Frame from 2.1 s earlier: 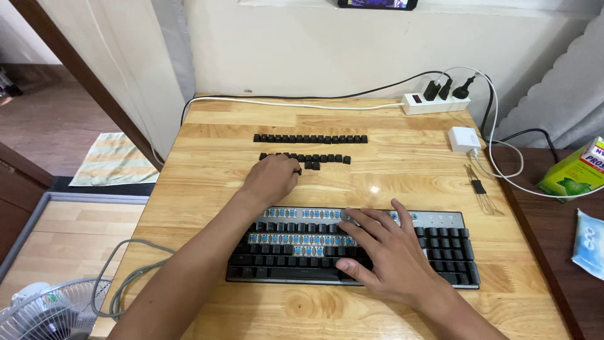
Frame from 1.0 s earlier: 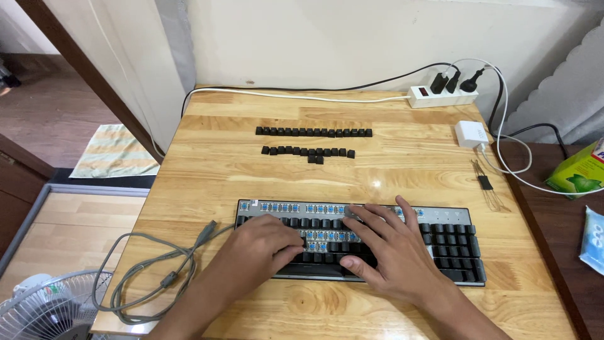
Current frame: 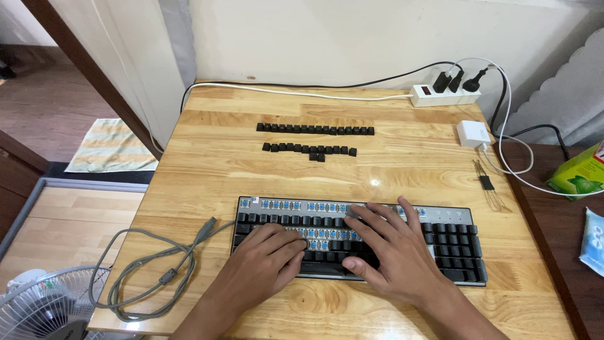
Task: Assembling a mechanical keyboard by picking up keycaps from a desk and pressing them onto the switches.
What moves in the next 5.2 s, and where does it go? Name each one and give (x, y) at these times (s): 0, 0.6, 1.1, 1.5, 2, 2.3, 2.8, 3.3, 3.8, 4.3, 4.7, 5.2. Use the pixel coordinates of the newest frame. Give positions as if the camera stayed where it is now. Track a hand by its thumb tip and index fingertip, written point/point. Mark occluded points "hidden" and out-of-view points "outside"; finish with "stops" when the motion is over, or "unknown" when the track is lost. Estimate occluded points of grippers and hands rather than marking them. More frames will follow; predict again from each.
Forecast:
black keycap: (321, 158) (321, 158) (321, 158) (321, 158) (321, 158) (321, 158) (321, 158) (321, 158) (321, 158) (321, 158) (321, 156) (333, 173)
left hand: (304, 251)/(307, 246) (300, 258)/(305, 243) (299, 271)/(305, 243) (303, 268)/(305, 242) (298, 267)/(301, 237) (306, 269)/(304, 243) (302, 270)/(307, 244) (307, 270)/(304, 250) stops
right hand: (345, 262)/(346, 221) (346, 261)/(346, 221) (346, 262)/(345, 222) (345, 263)/(345, 223) (347, 263)/(347, 223) (346, 263)/(346, 223) (346, 263)/(347, 225) (347, 263)/(347, 223) (347, 257)/(347, 219) (338, 181)/(335, 163) (328, 166)/(323, 155) (340, 175)/(338, 177)

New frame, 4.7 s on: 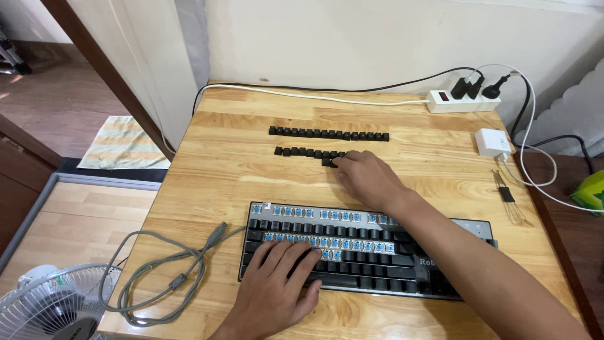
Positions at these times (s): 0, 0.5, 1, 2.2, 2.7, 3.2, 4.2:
black keycap: (333, 163) (344, 181) (354, 202) (334, 255) stops
right hand: (339, 173)/(334, 161) (351, 183)/(349, 185) (357, 211)/(355, 207) (334, 268)/(335, 257) (331, 272)/(336, 256) (339, 276)/(346, 250) (335, 282)/(340, 252)

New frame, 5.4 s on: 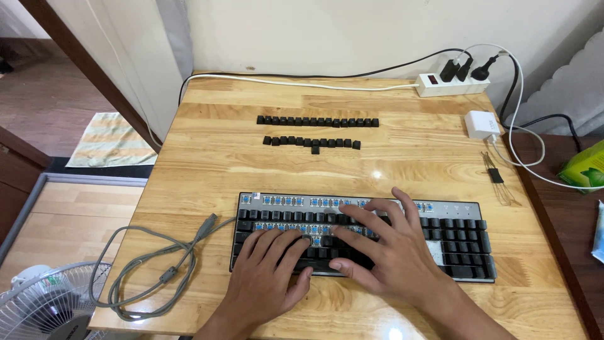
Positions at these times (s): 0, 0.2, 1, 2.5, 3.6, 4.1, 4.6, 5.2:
black keycap: (315, 150) (315, 150) (315, 150) (314, 169) (320, 240) stops
left hand: (310, 267)/(306, 241) (310, 266)/(307, 241) (309, 265)/(306, 240) (310, 170)/(312, 174) (314, 245)/(316, 246) (318, 255)/(319, 242) (323, 271)/(312, 241) (321, 269)/(315, 242)
right hand: (330, 262)/(333, 232) (326, 272)/(328, 239) (330, 267)/(336, 224) (340, 251)/(345, 214) (342, 251)/(344, 212) (343, 250)/(345, 212) (349, 249)/(352, 208) (389, 206)/(374, 189)

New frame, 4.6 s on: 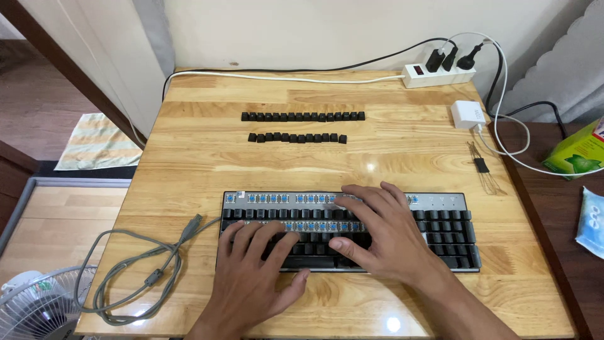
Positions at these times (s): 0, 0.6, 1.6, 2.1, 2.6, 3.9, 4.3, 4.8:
black keycap: (343, 139) (343, 139) (343, 139) (343, 139) (343, 139) (342, 138) (344, 142) (367, 213)
left hand: (308, 266)/(295, 237) (307, 264)/(300, 238) (307, 262)/(302, 241) (307, 263)/(304, 244) (307, 257)/(303, 240) (320, 280)/(329, 260) stops
right hand: (333, 243)/(336, 203) (374, 199)/(358, 182) (376, 196)/(367, 179) (373, 197)/(368, 179) (370, 198)/(368, 177) (345, 141)/(348, 134) (346, 146)/(347, 141) (369, 220)/(366, 208)

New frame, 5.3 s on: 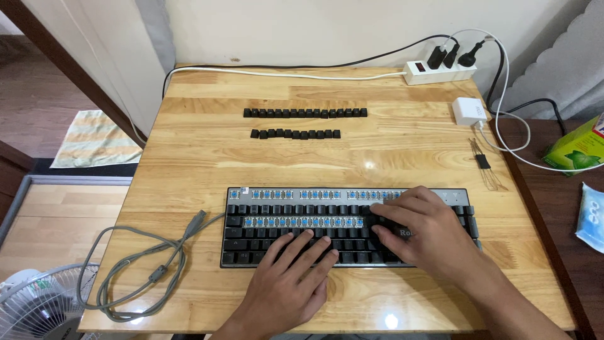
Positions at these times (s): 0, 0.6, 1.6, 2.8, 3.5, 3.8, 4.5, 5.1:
left hand: (324, 274)/(337, 254) (324, 274)/(336, 254) (323, 274)/(335, 254) (278, 241)/(269, 211) (276, 240)/(257, 203) (273, 239)/(255, 202) (250, 166)/(244, 149) (247, 135)/(253, 127)
right hand: (373, 227)/(371, 209) (378, 226)/(372, 223) (372, 226)/(372, 221) (386, 225)/(378, 221) (377, 231)/(371, 220) (381, 230)/(374, 219) (378, 230)/(369, 221) (379, 231)/(375, 212)

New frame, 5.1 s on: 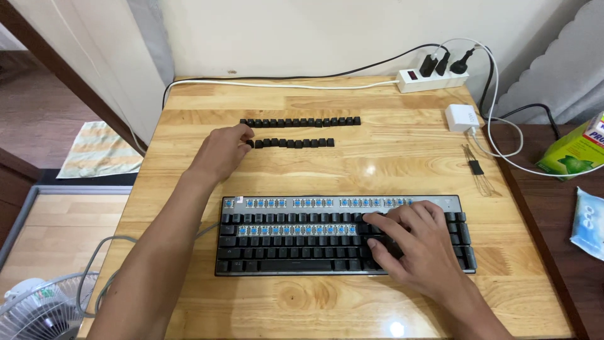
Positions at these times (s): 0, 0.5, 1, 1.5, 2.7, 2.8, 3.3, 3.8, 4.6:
black keycap: (250, 144) (239, 192) (242, 231) stops
left hand: (243, 145)/(250, 137) (234, 200)/(237, 193) (238, 240)/(245, 231) (238, 242)/(243, 232) (245, 254)/(238, 233) (246, 253)/(240, 232) (248, 253)/(240, 232) (248, 253)/(241, 230) (244, 252)/(235, 228)
right hand: (371, 239)/(367, 220) (371, 240)/(369, 219) (370, 242)/(371, 220) (372, 243)/(372, 220) (376, 241)/(378, 219) (376, 241)/(378, 219) (375, 242)/(378, 218) (374, 229)/(376, 212) (280, 156)/(278, 146)

